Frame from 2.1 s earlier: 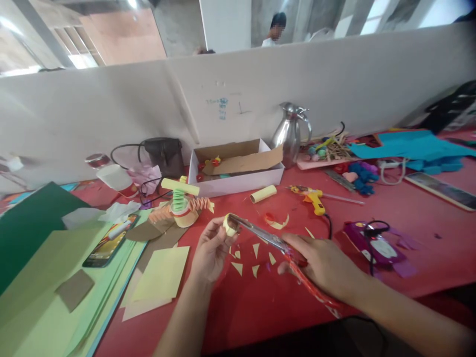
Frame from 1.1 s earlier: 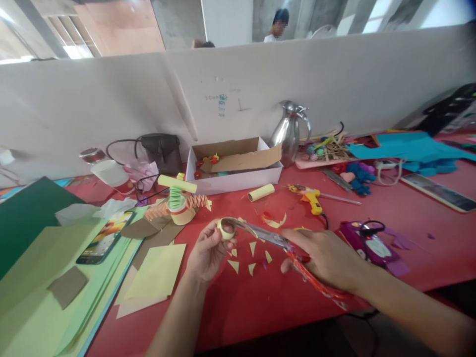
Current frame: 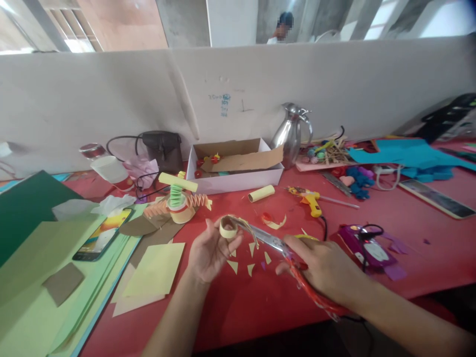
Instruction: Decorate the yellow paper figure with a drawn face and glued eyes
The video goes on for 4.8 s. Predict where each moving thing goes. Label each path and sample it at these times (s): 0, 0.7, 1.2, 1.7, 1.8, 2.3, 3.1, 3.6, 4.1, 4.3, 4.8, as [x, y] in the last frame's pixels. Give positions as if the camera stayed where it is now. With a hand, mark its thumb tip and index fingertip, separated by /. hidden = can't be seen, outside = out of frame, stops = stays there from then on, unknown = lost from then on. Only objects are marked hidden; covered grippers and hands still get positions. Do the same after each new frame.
scissors with red and yellow handles: [286, 253] [288, 252] [288, 251] [286, 250] [286, 249] [288, 254] [283, 253] [288, 247] [306, 223] [309, 226] [311, 228]
short yellow paper tube: [228, 228] [230, 230] [234, 233] [239, 238] [238, 239] [238, 238] [240, 242] [229, 229] [247, 223] [228, 218] [218, 222]
left hand: [220, 221]/[227, 223] [224, 225]/[229, 224] [231, 234]/[231, 226] [235, 235]/[239, 237] [235, 236]/[239, 239] [234, 233]/[239, 240] [239, 238]/[241, 244] [229, 235]/[230, 219] [251, 227]/[248, 217] [236, 225]/[230, 215] [218, 221]/[216, 216]
right hand: [285, 259]/[285, 253] [285, 261]/[283, 251] [285, 260]/[285, 249] [287, 262]/[287, 251] [287, 261]/[286, 250] [283, 259]/[285, 251] [280, 264]/[281, 252] [280, 256]/[289, 250] [307, 232]/[307, 218] [310, 230]/[310, 221] [247, 268]/[248, 238]

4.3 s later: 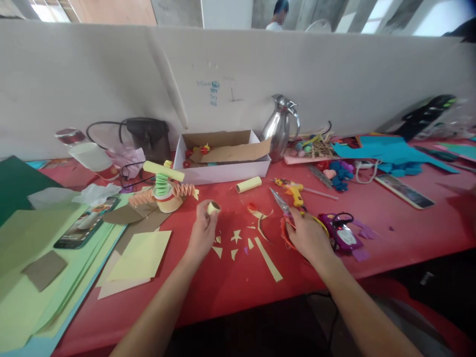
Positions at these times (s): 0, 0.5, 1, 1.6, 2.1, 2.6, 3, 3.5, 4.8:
short yellow paper tube: [213, 208] [203, 212] [216, 206] stops
yellow paper figure with spring arms: [167, 194] [167, 194] [167, 194] [167, 194] [164, 197] [161, 192] [159, 187] [178, 183] [179, 190]
yellow hot glue gun: [294, 191] [294, 191] [294, 191] [291, 191] [295, 184] [299, 175] [321, 168] [319, 192] [230, 211]
left hand: [220, 215]/[215, 206] [202, 210]/[201, 206] [220, 211]/[217, 201] [219, 212]/[217, 205] [175, 211]/[162, 209] unknown
right hand: [290, 220]/[291, 211] [230, 254]/[232, 227] [218, 210]/[214, 207] [294, 199]/[296, 194] unknown

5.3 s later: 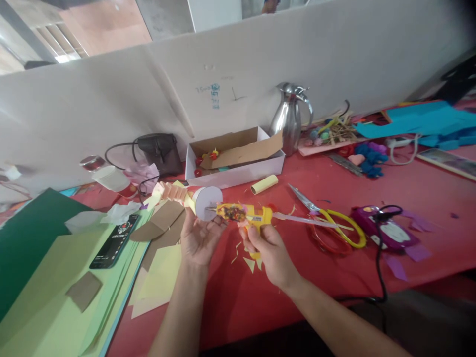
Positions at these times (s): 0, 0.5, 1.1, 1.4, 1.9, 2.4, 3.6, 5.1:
yellow paper figure with spring arms: [196, 200] [197, 201] [196, 201] [197, 201] [195, 201] [196, 201] [228, 202] [223, 198]
yellow hot glue gun: [251, 216] [254, 211] [256, 208] [257, 208] [253, 208] [259, 204] [302, 189] hidden
left hand: [187, 204]/[203, 197] [185, 204]/[203, 197] [184, 205]/[201, 198] [185, 206]/[202, 198] [186, 205]/[202, 197] [185, 205]/[202, 199] [240, 214]/[229, 208] [236, 209]/[222, 205]
right hand: [250, 223]/[245, 232] [253, 219]/[248, 224] [254, 217]/[248, 222] [254, 216]/[248, 221] [254, 215]/[247, 221] [257, 212]/[250, 217] [300, 190]/[299, 195] unknown

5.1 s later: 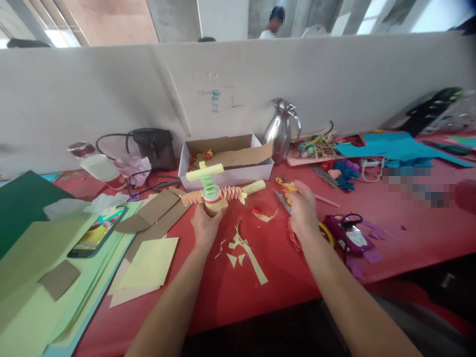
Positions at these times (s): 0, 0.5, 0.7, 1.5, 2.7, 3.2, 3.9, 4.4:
yellow paper figure with spring arms: [213, 197] [208, 191] [209, 191] [207, 189] [199, 186] [200, 186] [201, 189] [214, 195]
left hand: [224, 208]/[211, 204] [219, 201]/[204, 199] [220, 202]/[205, 200] [217, 197]/[208, 195] [199, 189]/[210, 188] [206, 192]/[208, 188] [217, 196]/[209, 191] [224, 205]/[210, 199]

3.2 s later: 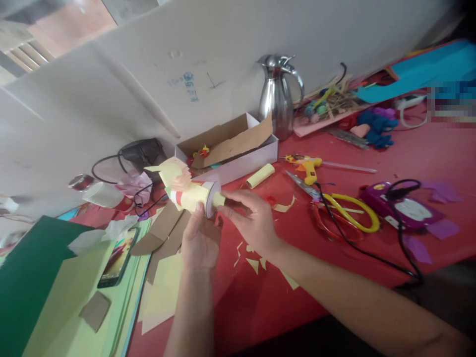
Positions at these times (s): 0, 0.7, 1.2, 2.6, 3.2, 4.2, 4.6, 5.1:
yellow paper figure with spring arms: [192, 195] [194, 198] [216, 196] [215, 196] [214, 189] [215, 192] stops
left hand: [200, 201]/[203, 195] [214, 202]/[205, 197] [231, 204]/[215, 201] [223, 221]/[214, 205] [224, 200]/[215, 196] [225, 207]/[217, 203] stops
right hand: [221, 208]/[221, 194] [222, 206]/[220, 191] [252, 186]/[255, 178] [254, 191]/[249, 175] [245, 191]/[234, 180] [206, 172]/[199, 166] [218, 182]/[208, 181] [219, 181]/[209, 178]

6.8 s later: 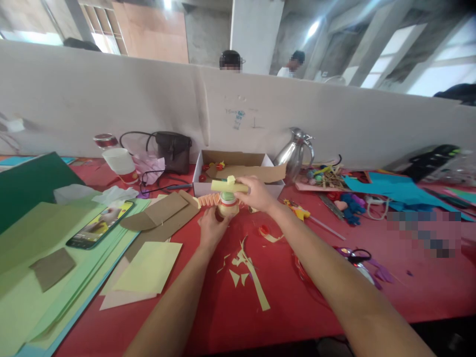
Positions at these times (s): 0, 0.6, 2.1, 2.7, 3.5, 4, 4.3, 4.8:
short yellow paper tube: hidden hidden hidden hidden hidden [223, 243] [226, 286] [222, 285]
yellow paper figure with spring arms: [228, 203] [228, 202] [229, 204] [229, 202] [226, 200] [221, 218] [223, 253] [218, 255]
left hand: [231, 214]/[221, 208] [232, 214]/[221, 209] [219, 200]/[213, 178] [222, 194]/[224, 180] [215, 189]/[214, 179] [216, 196]/[216, 186] [220, 228]/[219, 223] [209, 228]/[207, 225]
right hand: [236, 193]/[230, 183] [238, 191]/[232, 177] [230, 195]/[228, 189] [232, 192]/[228, 181] [223, 212]/[229, 201] [220, 232]/[228, 226] [221, 267]/[230, 265] [225, 251]/[239, 267]

